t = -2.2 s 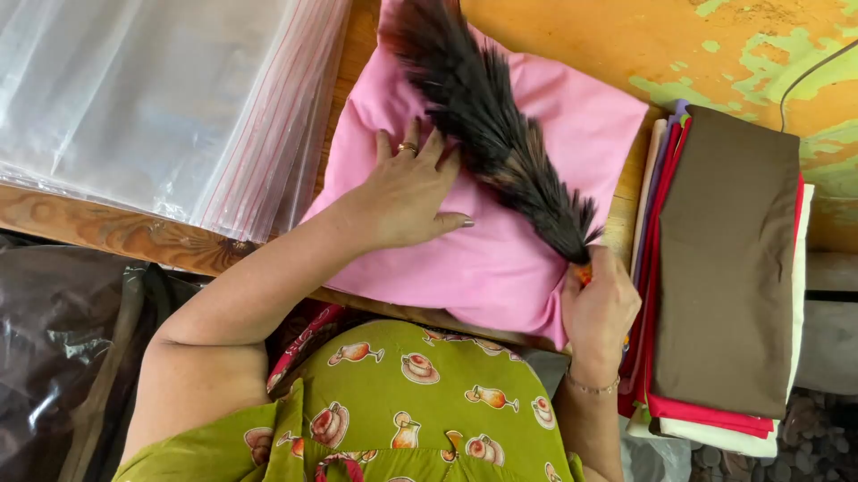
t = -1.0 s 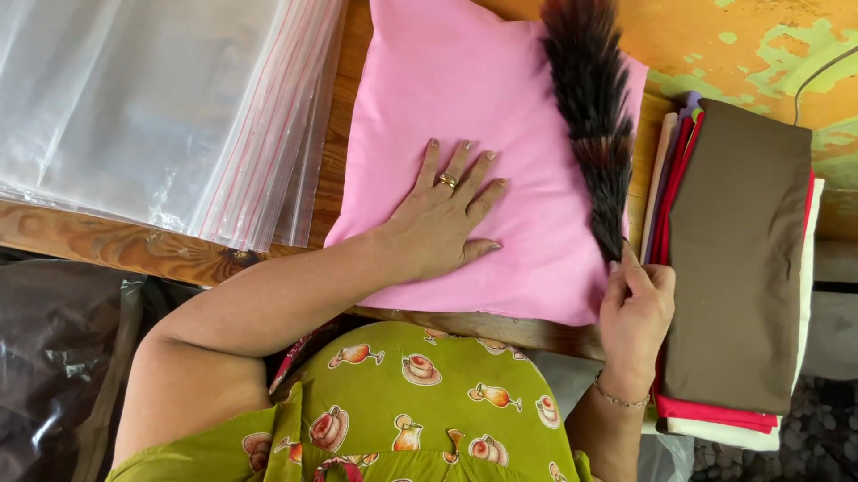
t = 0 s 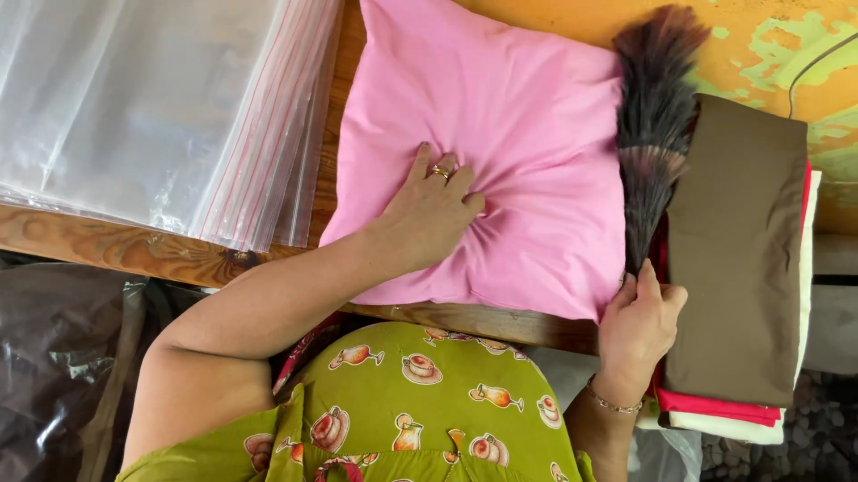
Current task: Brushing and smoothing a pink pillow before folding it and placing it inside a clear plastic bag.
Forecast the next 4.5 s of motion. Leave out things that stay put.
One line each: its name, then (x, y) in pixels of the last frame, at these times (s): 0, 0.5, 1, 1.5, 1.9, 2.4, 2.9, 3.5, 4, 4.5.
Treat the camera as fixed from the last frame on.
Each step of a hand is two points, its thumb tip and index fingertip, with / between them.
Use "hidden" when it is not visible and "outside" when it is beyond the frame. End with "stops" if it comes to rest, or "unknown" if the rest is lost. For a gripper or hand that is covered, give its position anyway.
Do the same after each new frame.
pink pillow: (480, 163) (435, 171) (438, 157) (435, 162) (435, 164) (435, 163) (433, 161) (431, 161) stops
feather duster with orange handle: (649, 171) (617, 189) stops
left hand: (461, 221)/(469, 201) (431, 241)/(447, 212) (540, 214)/(548, 191) (528, 223)/(541, 188) (527, 217)/(546, 177) (536, 219)/(555, 174) (537, 218)/(551, 167) (551, 211)/(560, 138) (547, 205)/(545, 136) (547, 206)/(549, 142)
right hand: (631, 280)/(645, 263) (604, 279)/(622, 255) (515, 265)/(526, 243) (543, 239)/(551, 217) (528, 250)/(528, 228) (531, 248)/(530, 231) (532, 235)/(538, 220) (520, 226)/(523, 191) (509, 247)/(518, 225) (500, 251)/(505, 233)

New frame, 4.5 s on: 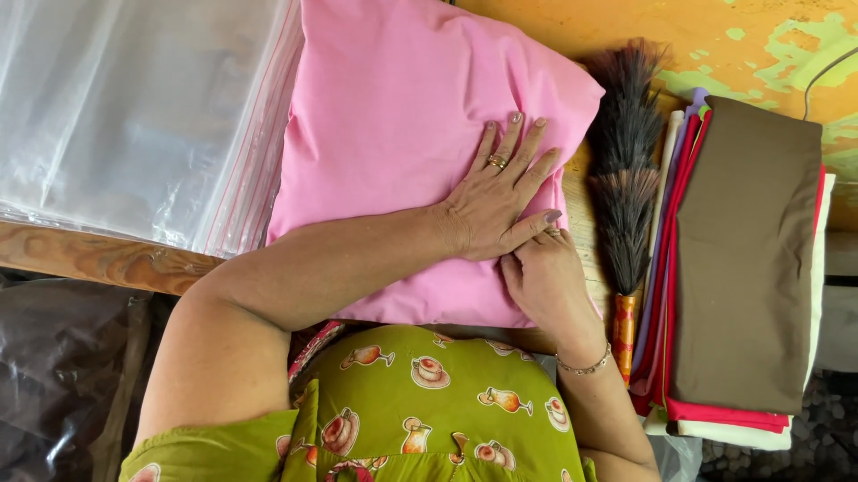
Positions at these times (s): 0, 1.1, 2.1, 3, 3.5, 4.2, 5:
pink pillow: (432, 167) (434, 160) (444, 167) (450, 172) stops
feather duster with orange handle: (623, 199) (623, 199) (623, 199) (623, 199) (627, 196) (548, 202) (620, 193)
left hand: (557, 218)/(558, 151) (555, 194)/(538, 133) (529, 173)/(523, 114) (559, 223)/(560, 145) (552, 214)/(555, 138) (553, 215)/(537, 116) (550, 210)/(529, 137)
right hand: (506, 259)/(512, 240) (506, 236)/(517, 189) (528, 231)/(566, 197) (588, 204)/(594, 216) (603, 225)/(646, 195) (572, 258)/(565, 216) (626, 245)/(640, 208)

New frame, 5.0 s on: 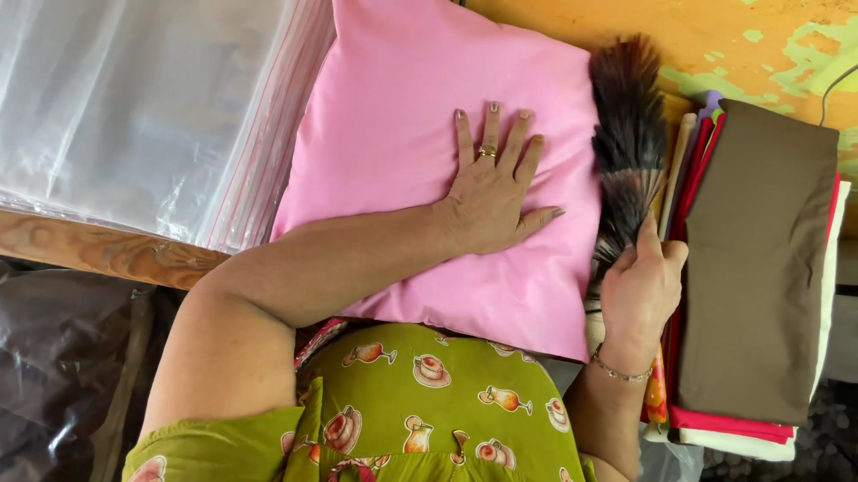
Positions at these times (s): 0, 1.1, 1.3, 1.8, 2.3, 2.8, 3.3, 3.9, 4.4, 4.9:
pink pillow: (453, 177) (454, 177) (456, 175) (451, 167) (480, 175) (495, 175) (495, 175) (478, 171) (480, 166) (472, 163)
feather duster with orange handle: (630, 198) (638, 213) (643, 215) (653, 246) (653, 246) (653, 246) (652, 225) (544, 234) (554, 214) (601, 193)
left hand: (558, 214)/(539, 139) (554, 262)/(574, 172) (555, 248)/(562, 171) (533, 203)/(540, 138) (466, 179)/(440, 128) (490, 176)/(480, 185) (499, 245)/(491, 172) (509, 220)/(517, 180) (525, 233)/(504, 174) (522, 237)/(517, 165)
right hand: (633, 251)/(649, 214) (635, 261)/(654, 231) (632, 240)/(667, 228) (581, 294)/(572, 277) (671, 228)/(667, 214) (706, 185)/(747, 136) (626, 254)/(648, 250) (578, 276)/(572, 238) (572, 257)/(569, 221) (612, 234)/(617, 197)

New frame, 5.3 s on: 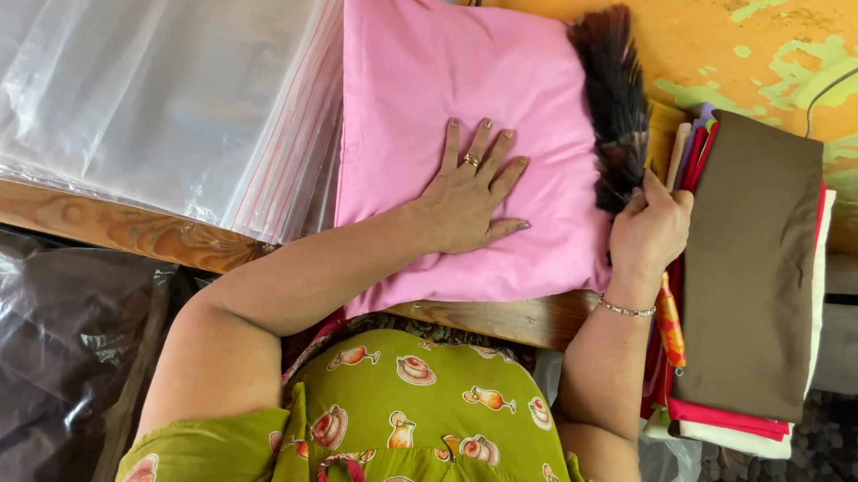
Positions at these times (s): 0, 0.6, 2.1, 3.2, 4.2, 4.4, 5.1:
pink pillow: (476, 154) (481, 156) (480, 202) (480, 202) (466, 206) (465, 195) (454, 186)
feather duster with orange handle: (630, 167) (648, 171) (509, 288) (644, 218) (651, 234) stops
left hand: (526, 226)/(523, 160) (531, 219)/(528, 151) (456, 183)/(421, 109) (506, 206)/(480, 148) (523, 145)/(533, 99) (520, 145)/(530, 100) (519, 136)/(525, 87)
right hand: (640, 198)/(647, 171) (656, 202)/(669, 174) (542, 316)/(541, 295) (619, 223)/(660, 203) (522, 168)/(548, 134) (534, 166)/(550, 129) (553, 158)/(592, 125)

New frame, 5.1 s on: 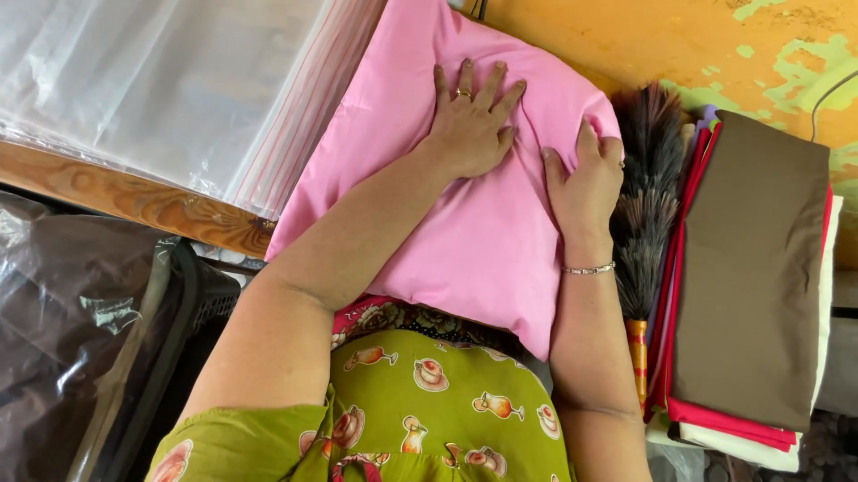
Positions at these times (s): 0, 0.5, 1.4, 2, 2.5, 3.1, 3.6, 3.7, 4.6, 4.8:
pink pillow: (449, 171) (451, 168) (483, 164) (489, 168) (483, 164) (483, 166) (483, 166) (483, 166) (483, 166) (480, 173)
feather duster with orange handle: (643, 225) (643, 225) (643, 225) (643, 225) (643, 225) (643, 225) (643, 225) (643, 225) (641, 221) (668, 210)
left hand: (515, 127)/(523, 80) (508, 136)/(506, 83) (495, 130)/(492, 78) (500, 132)/(495, 75) (496, 130)/(495, 73) (493, 135)/(491, 81) (495, 136)/(492, 81) (496, 135)/(491, 78) (548, 205)/(521, 130) (548, 241)/(520, 157)
right hand: (549, 151)/(588, 118) (598, 145)/(592, 118) (512, 206)/(553, 160) (510, 240)/(547, 201) (486, 196)/(509, 150) (516, 134)/(541, 94) (454, 215)/(478, 160) (507, 194)/(535, 154) (632, 270)/(659, 241) (663, 271)/(680, 238)

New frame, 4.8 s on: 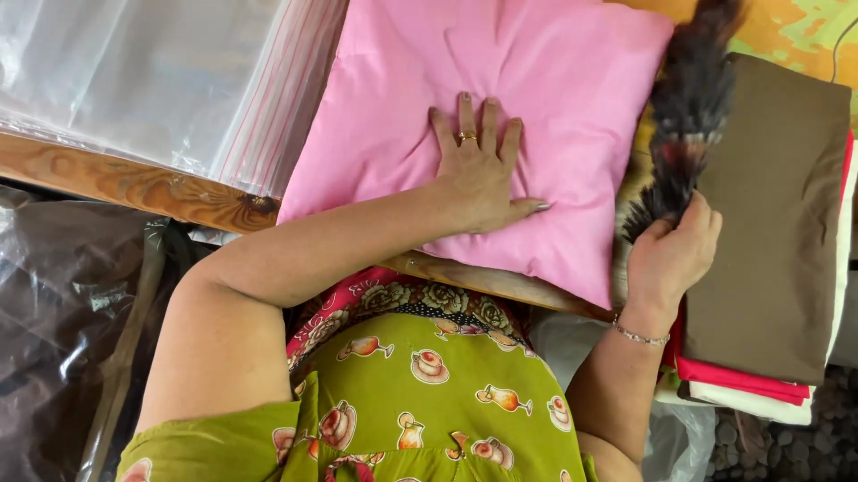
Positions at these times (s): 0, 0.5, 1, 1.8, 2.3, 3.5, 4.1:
pink pillow: (476, 134) (474, 148) (492, 179) (538, 129) (505, 126) stops
feather duster with orange handle: (678, 163) (681, 178) (621, 179) (556, 178) (676, 172) (674, 192) (674, 192)
left hand: (551, 204)/(519, 115) (425, 182)/(475, 190) (513, 297)/(531, 196) (502, 180)/(494, 126) (480, 177)/(458, 115) (528, 193)/(517, 123) (498, 192)/(483, 128)
right hand: (673, 229)/(692, 193) (688, 230)/(698, 190) (654, 231)/(655, 197) (603, 225)/(588, 186) (674, 221)/(696, 175) (598, 191)/(655, 171) (583, 190)/(645, 171)

